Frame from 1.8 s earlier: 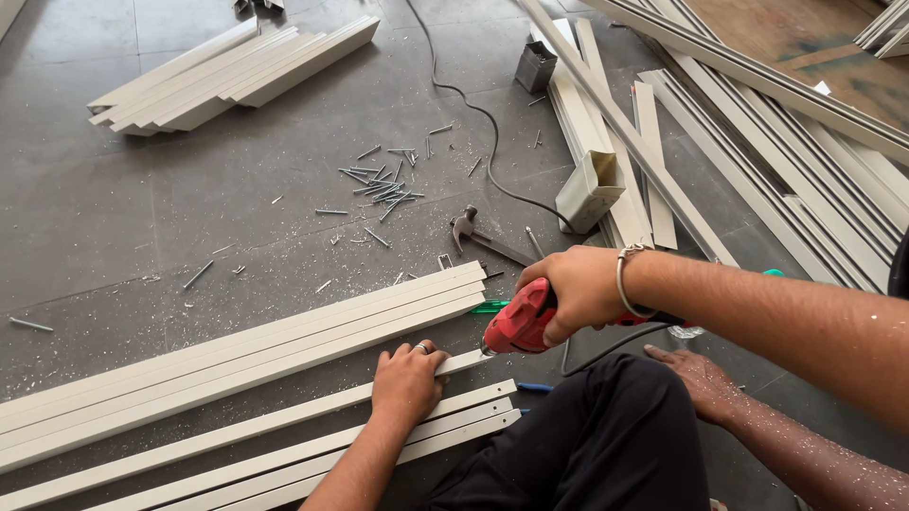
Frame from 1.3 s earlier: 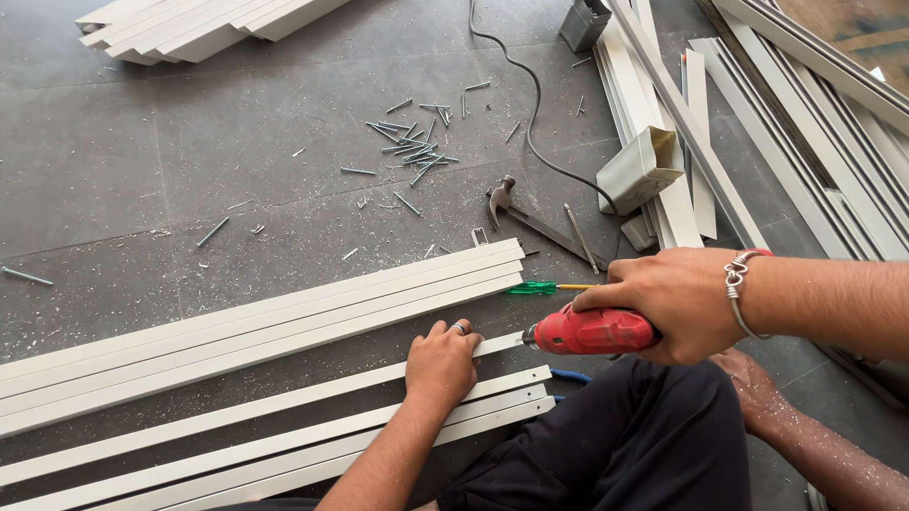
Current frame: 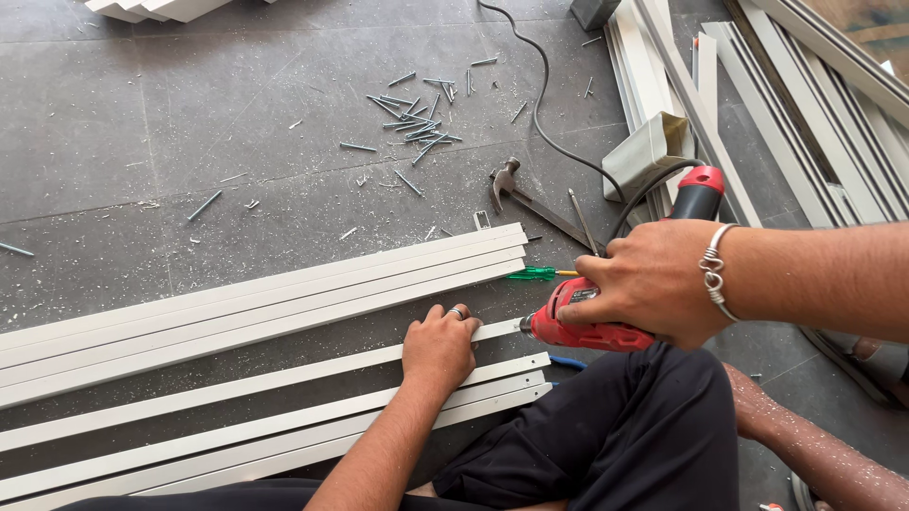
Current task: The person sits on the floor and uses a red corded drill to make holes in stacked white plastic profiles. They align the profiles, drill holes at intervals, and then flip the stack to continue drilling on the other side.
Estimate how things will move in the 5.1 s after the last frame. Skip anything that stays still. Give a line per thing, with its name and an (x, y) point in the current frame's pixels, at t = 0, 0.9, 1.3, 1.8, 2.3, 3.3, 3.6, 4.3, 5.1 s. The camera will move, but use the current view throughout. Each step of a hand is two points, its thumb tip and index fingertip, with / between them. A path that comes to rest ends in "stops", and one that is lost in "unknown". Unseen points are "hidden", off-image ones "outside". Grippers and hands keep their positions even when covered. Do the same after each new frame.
red corded drill: (604, 312) (610, 261) (618, 240) (626, 298) (612, 294) (607, 301) (606, 294) (607, 288) (602, 284)
white plastic profile: (256, 385) (263, 392) (272, 402) stops
white plastic profile: (256, 334) (256, 334) (279, 324) (274, 359) (273, 359) (273, 361) (268, 364) (269, 364) (262, 365)
left hand: (468, 346)/(474, 327) (486, 353)/(470, 339) (430, 300)/(427, 276) (429, 340)/(421, 316) (450, 335)/(442, 314) (452, 335)/(452, 318) stops
right hand: (675, 324)/(564, 317) (658, 298)/(587, 237) (644, 281)/(607, 209) (667, 337)/(607, 268) (652, 333)/(596, 269) (658, 332)/(566, 286) (662, 316)/(565, 299) (679, 284)/(567, 299) (678, 276)/(566, 298)

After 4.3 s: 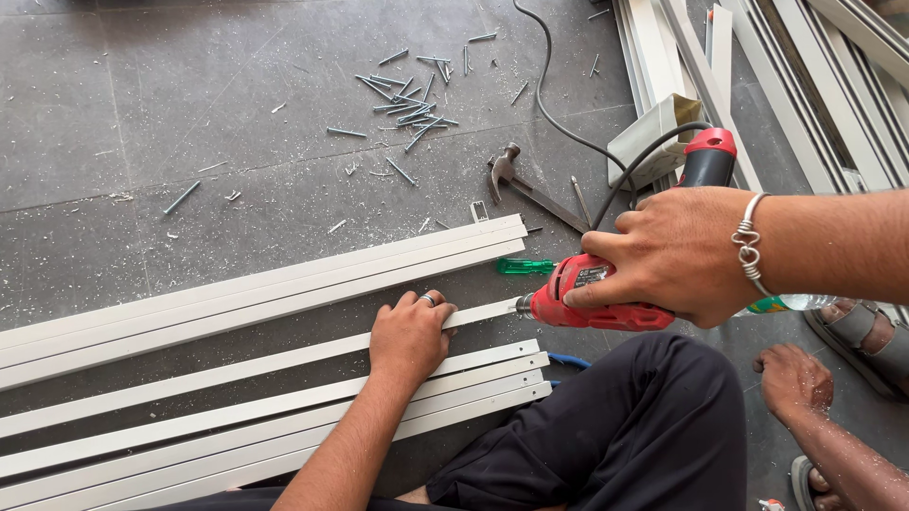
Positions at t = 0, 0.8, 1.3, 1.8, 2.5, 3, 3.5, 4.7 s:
red corded drill: (611, 291) (606, 287) (594, 275) (592, 300) (639, 235) (642, 299) (632, 311) (636, 290)
white plastic profile: (256, 366) (248, 369) (243, 366) (239, 368) (250, 387) (268, 381) stops
white plastic profile: (256, 311) (256, 311) (256, 311) (256, 311) (256, 311) (239, 306) (237, 341) (270, 337)
left hand: (447, 331)/(448, 313) (447, 330)/(450, 314) (446, 328)/(450, 312) (450, 333)/(453, 313) (463, 338)/(449, 327) (372, 280)/(365, 262) (373, 326)/(362, 300) (473, 309)/(461, 289)
right hand: (689, 289)/(569, 302) (689, 280)/(567, 301) (642, 294)/(552, 306) (666, 306)/(556, 318) (669, 285)/(619, 217) (644, 339)/(654, 290) (650, 353)/(639, 279) (667, 336)/(627, 258)

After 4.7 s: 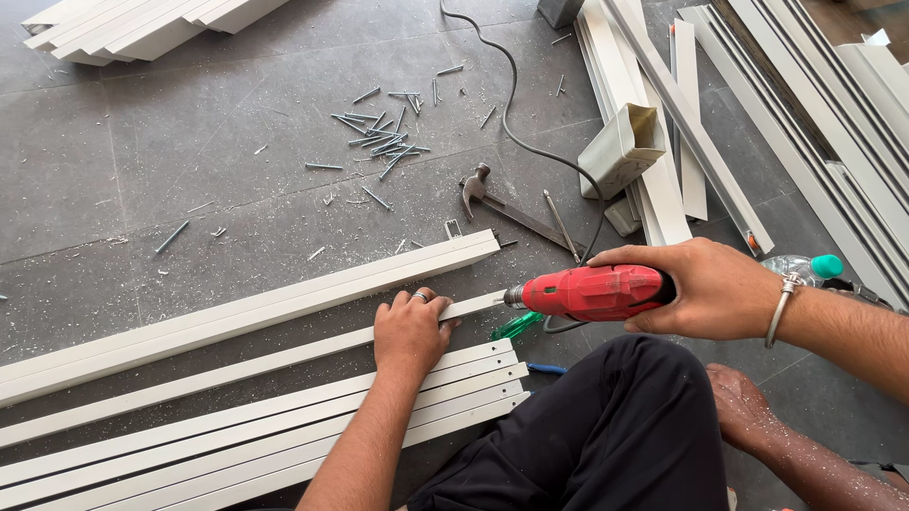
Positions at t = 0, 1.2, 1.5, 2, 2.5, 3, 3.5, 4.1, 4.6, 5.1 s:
red corded drill: (594, 292) (566, 287) (562, 282) (554, 277) (594, 251) (599, 256) (588, 269) (606, 268) (596, 285) (594, 286)
white plastic profile: (256, 365) (252, 374) (255, 371) (243, 372) (256, 370) (262, 388) stops
white plastic profile: (249, 314) (249, 314) (249, 314) (249, 314) (249, 314) (249, 314) (249, 314) (258, 343) (262, 354) (260, 354)
left hand: (454, 326)/(442, 308) (453, 327)/(454, 310) (450, 326)/(452, 310) (452, 325)/(451, 308) (460, 331)/(446, 320) (470, 319)/(460, 310) (471, 307)/(469, 286) (416, 308)/(404, 288) (463, 320)/(454, 304) (462, 317)/(455, 304)
right hand: (626, 335)/(584, 261) (621, 321)/(536, 270) (627, 294)/(534, 282) (621, 282)/(516, 298) (647, 282)/(564, 234) (637, 292)/(586, 231) (625, 304)/(573, 246) (645, 310)/(593, 242) (644, 323)/(580, 258) (638, 322)/(573, 261)

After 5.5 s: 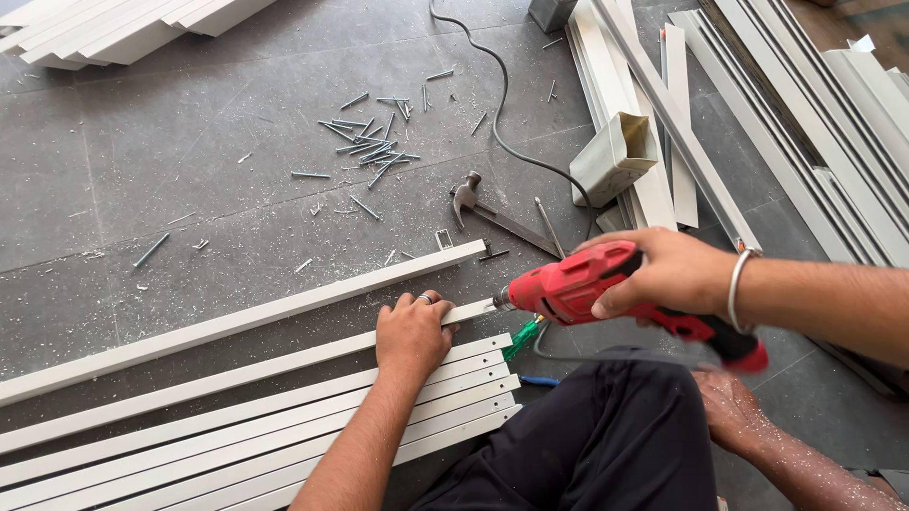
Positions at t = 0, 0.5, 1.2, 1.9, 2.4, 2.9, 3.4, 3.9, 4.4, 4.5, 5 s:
red corded drill: (596, 287) (553, 292) (550, 277) (553, 275) (549, 270) (540, 271) (541, 277) (573, 249) (583, 259) (584, 270) (583, 289)
white plastic profile: (249, 372) (244, 375) (238, 378) (235, 379) (231, 380) (228, 370) (225, 372) (234, 375) (245, 385) stops
white plastic profile: (241, 319) (241, 319) (241, 319) (241, 319) (241, 319) (241, 319) (241, 319) (241, 319) (229, 319) (240, 333) (232, 355)
left hand: (454, 328)/(448, 311) (454, 327)/(452, 312) (456, 328)/(453, 313) (457, 328)/(454, 313) (455, 328)/(452, 315) (452, 327)/(453, 313) (452, 328)/(453, 314) (465, 332)/(452, 318) (402, 290)/(393, 260) (394, 303)/(385, 286) (450, 322)/(435, 296)
right hand: (596, 322)/(566, 262) (609, 311)/(513, 290) (615, 274)/(515, 298) (621, 280)/(520, 302) (626, 271)/(520, 304) (596, 284)/(498, 311) (605, 282)/(518, 306) (635, 270)/(532, 242) (614, 306)/(580, 227) (618, 316)/(585, 236) (619, 335)/(572, 257)

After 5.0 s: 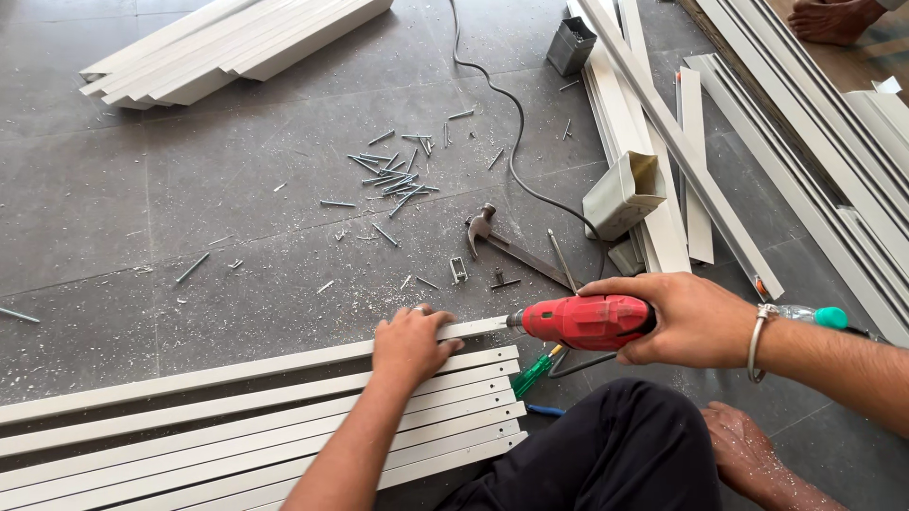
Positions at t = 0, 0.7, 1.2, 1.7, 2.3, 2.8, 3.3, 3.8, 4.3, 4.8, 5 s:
red corded drill: (585, 321) (575, 319) (544, 297) (536, 284) (536, 291) (542, 299) (583, 281) (686, 468) outside outside outside
white plastic profile: (256, 369) (263, 366) (256, 369) (253, 373) (255, 368) (262, 370) (258, 370) (252, 373) (253, 379) (186, 387) (173, 390)
left hand: (461, 348)/(447, 322) (465, 345)/(456, 327) (468, 346)/(463, 329) (468, 348)/(464, 332) (468, 346)/(463, 329) (466, 346)/(461, 329) (466, 344)/(458, 327) (452, 355)/(430, 308) (398, 382)/(374, 331) (335, 403)/(302, 343) (334, 396)/(305, 342)
right hand: (620, 367)/(576, 290) (633, 354)/(568, 296) (623, 323)/(530, 314) (626, 299)/(534, 316) (614, 303)/(529, 320) (604, 310)/(524, 323) (645, 296)/(546, 284) (693, 510)/(678, 462) outside outside/(633, 493) outside/(649, 468)

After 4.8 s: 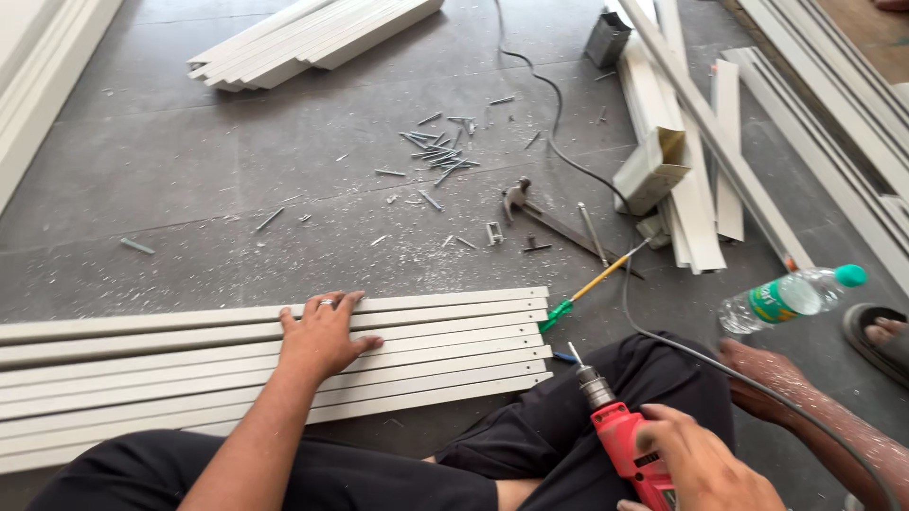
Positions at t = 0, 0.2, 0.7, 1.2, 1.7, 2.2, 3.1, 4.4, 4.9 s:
red corded drill: (632, 447) (658, 453) (666, 433) stops
white plastic profile: (263, 378) (263, 378) (263, 378) (263, 378) (263, 378) (263, 378) (263, 378) (252, 339) (224, 313)
white plastic profile: (263, 363) (263, 363) (263, 363) (263, 363) (263, 363) (263, 363) (263, 363) (251, 322) (221, 290)
white plastic profile: (263, 349) (263, 349) (263, 349) (244, 339) (301, 279) (190, 157) (337, 290) (212, 319) (212, 319)
white plastic profile: (263, 332) (263, 332) (239, 328) (252, 323) (301, 267) (205, 143) (335, 278) (208, 307) (208, 307)
white plastic profile: (263, 314) (254, 314) (238, 313) (261, 308) (299, 250) (225, 127) (333, 265) (205, 296) (205, 296)
bunch of white plastic profiles: (263, 403) (263, 403) (263, 403) (263, 403) (263, 403) (263, 403) (263, 403) (260, 367) (220, 335)
left hand: (382, 342)/(356, 291) (381, 336)/(358, 291) (375, 332)/(362, 289) (366, 326)/(355, 284) (193, 271)/(205, 300) (135, 28)/outside (289, 305)/(302, 259) (132, 315)/(37, 440) (6, 273)/outside
right hand: (632, 495)/(651, 437) (648, 489)/(670, 425) (487, 380)/(494, 312) (421, 330)/(394, 284) (412, 267)/(388, 224) (389, 241)/(407, 190) (477, 283)/(473, 239) (398, 352)/(356, 290) (369, 337)/(331, 305)

